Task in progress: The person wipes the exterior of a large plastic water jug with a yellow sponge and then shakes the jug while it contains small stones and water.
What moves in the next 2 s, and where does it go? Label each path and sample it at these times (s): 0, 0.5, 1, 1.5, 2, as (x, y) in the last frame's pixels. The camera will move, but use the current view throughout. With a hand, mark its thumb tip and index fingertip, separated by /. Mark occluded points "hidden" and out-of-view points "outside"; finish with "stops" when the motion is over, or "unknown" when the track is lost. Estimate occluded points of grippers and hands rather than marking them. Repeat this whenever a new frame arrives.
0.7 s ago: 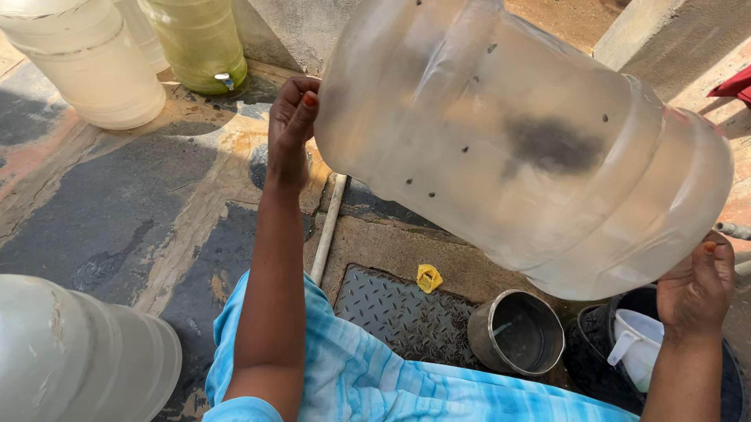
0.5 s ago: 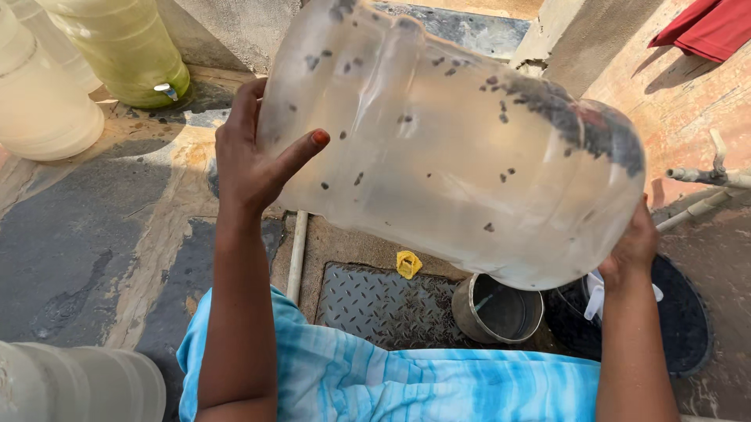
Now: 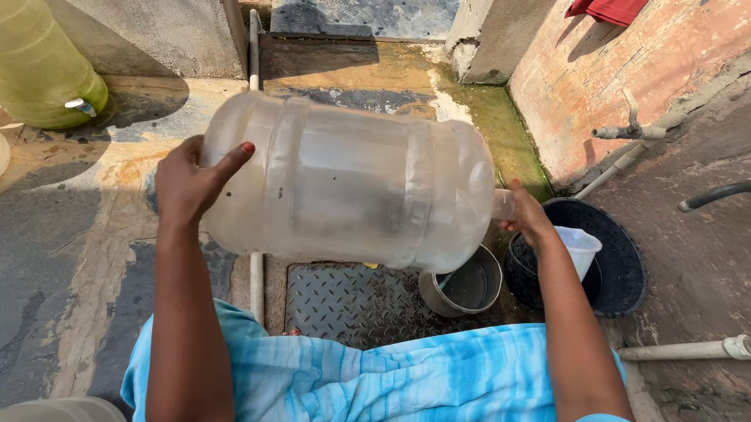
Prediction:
large clear plastic water jug with small stones: (349, 182) (379, 124) (383, 117) (377, 188) (355, 108)
left hand: (248, 153)/(213, 151) (249, 159)/(210, 99) (194, 139)/(205, 109) (279, 156)/(250, 162) (206, 167)/(158, 89)
right hand: (516, 180)/(497, 201) (596, 149)/(548, 146) (625, 157)/(611, 145) (564, 170)/(535, 195) (616, 143)/(599, 128)

